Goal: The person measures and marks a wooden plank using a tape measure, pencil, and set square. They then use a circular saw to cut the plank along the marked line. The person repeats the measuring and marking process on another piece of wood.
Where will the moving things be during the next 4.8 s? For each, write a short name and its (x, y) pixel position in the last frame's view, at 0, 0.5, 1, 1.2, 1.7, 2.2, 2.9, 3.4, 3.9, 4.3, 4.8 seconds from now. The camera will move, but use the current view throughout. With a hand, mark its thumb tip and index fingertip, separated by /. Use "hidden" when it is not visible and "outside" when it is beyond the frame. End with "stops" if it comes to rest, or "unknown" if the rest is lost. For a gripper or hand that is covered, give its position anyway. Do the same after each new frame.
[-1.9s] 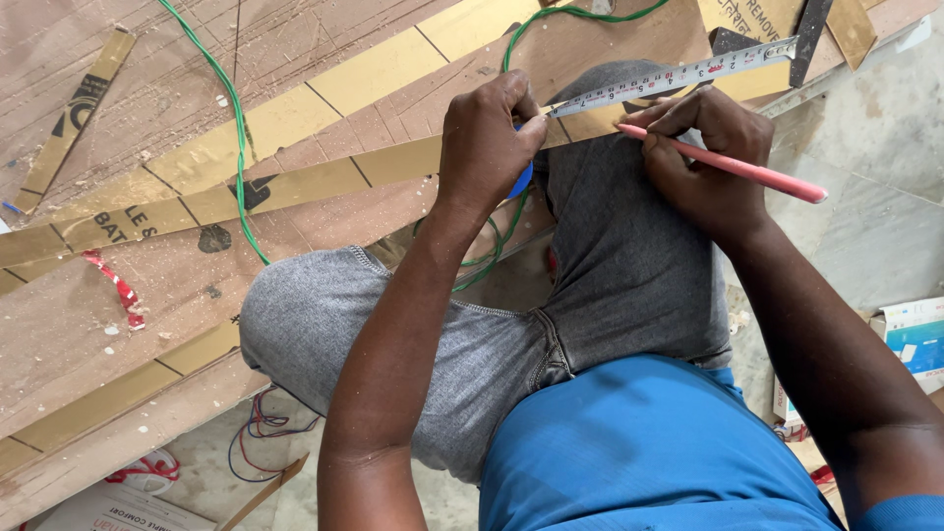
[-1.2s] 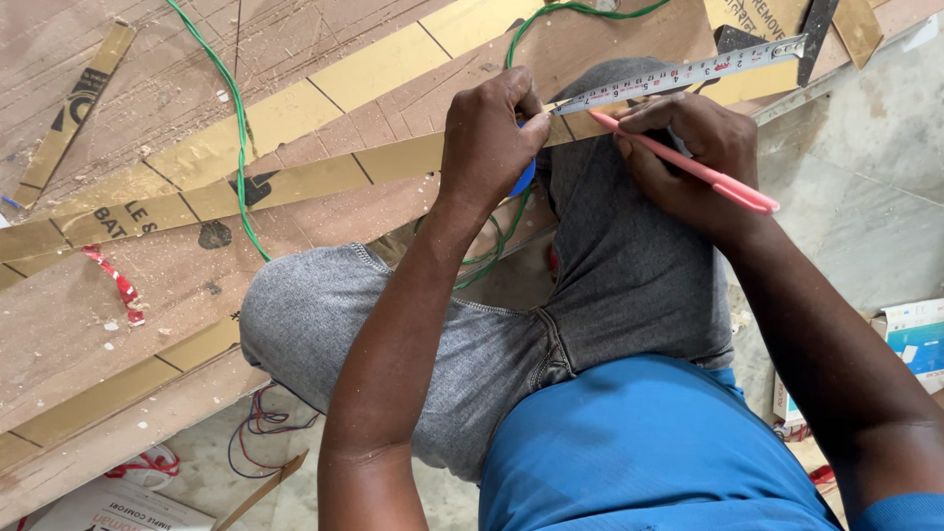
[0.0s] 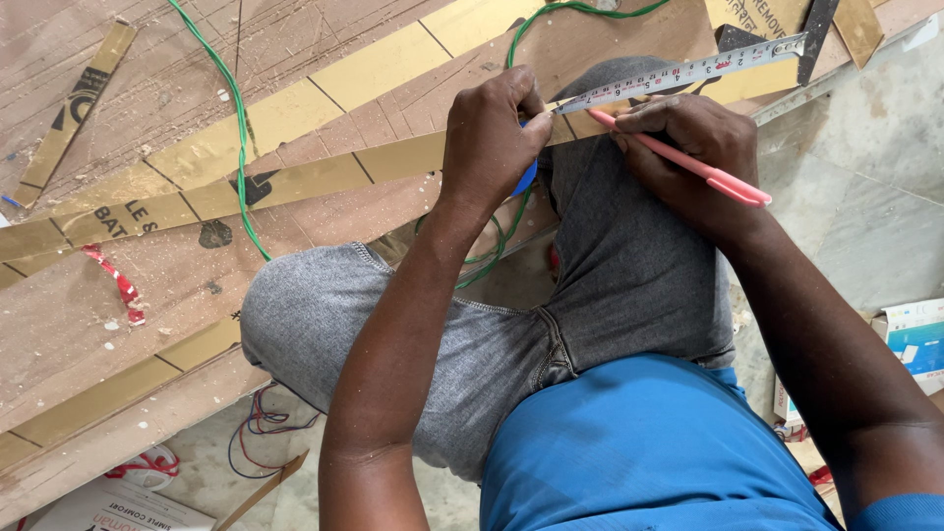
pink pen: (681, 158) (680, 157) (681, 156) (681, 155) (681, 156) (681, 156) (706, 153) (829, 94) (838, 110) (847, 131) (870, 146)
blue tape measure: (525, 178) (525, 179) (525, 177) (525, 177) (525, 177) (525, 177) (525, 178) (517, 176) (512, 184) stops
left hand: (540, 115)/(532, 119) (539, 115)/(533, 121) (540, 115)/(533, 120) (539, 116)/(533, 119) (540, 114)/(533, 118) (540, 114)/(532, 118) (540, 115)/(530, 118) (537, 111)/(527, 113) (541, 130)/(529, 131) (537, 133)/(525, 132) (532, 134)/(520, 134)
right hand: (615, 137)/(625, 126) (615, 136)/(625, 126) (617, 134)/(629, 126) (617, 135)/(629, 126) (617, 135)/(630, 129) (616, 135)/(630, 126) (653, 120)/(657, 116) (772, 61)/(791, 33) (816, 62)/(798, 61) (810, 69)/(798, 74) (829, 70)/(800, 80)

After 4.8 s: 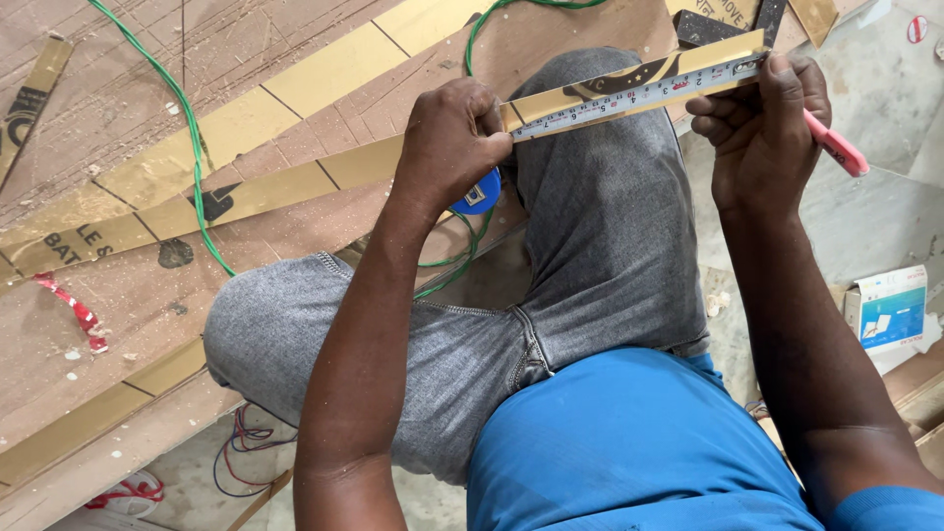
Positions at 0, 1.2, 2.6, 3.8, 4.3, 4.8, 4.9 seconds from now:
pink pen: (828, 137) (827, 125) (824, 95) (659, 163) stops
right hand: (785, 63)/(758, 73) (802, 57)/(758, 58) (793, 55)/(805, 31) (602, 135)/(615, 144) stops

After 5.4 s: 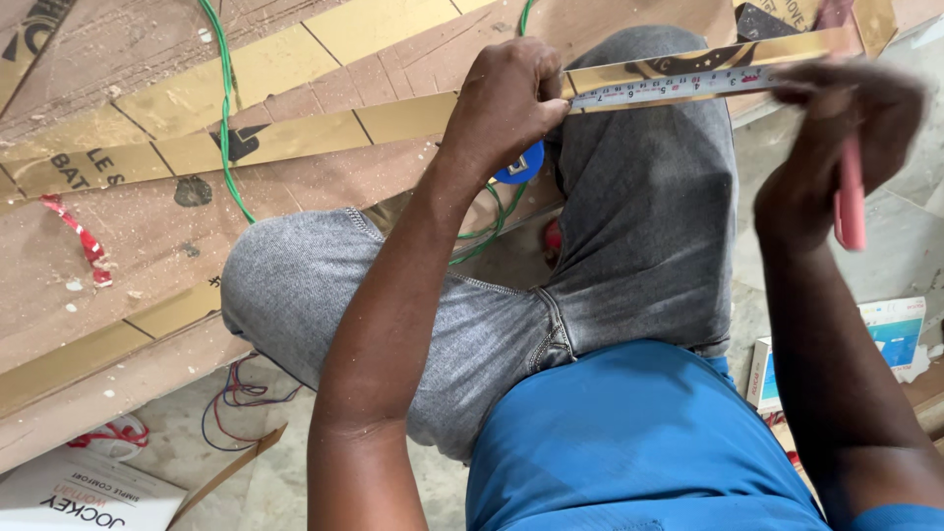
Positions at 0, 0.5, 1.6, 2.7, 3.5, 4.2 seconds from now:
pink pen: (848, 148) (866, 101) (861, 115) (928, 151) (688, 159) (688, 156)
left hand: (558, 105)/(547, 106) (559, 107)/(547, 103) (566, 129)/(549, 119) (551, 105)/(536, 107) stops
right hand: (817, 90)/(825, 79) (818, 61)/(831, 41) (842, 82)/(840, 39) (892, 87)/(887, 57) (635, 138)/(650, 138) (634, 139)/(650, 137)

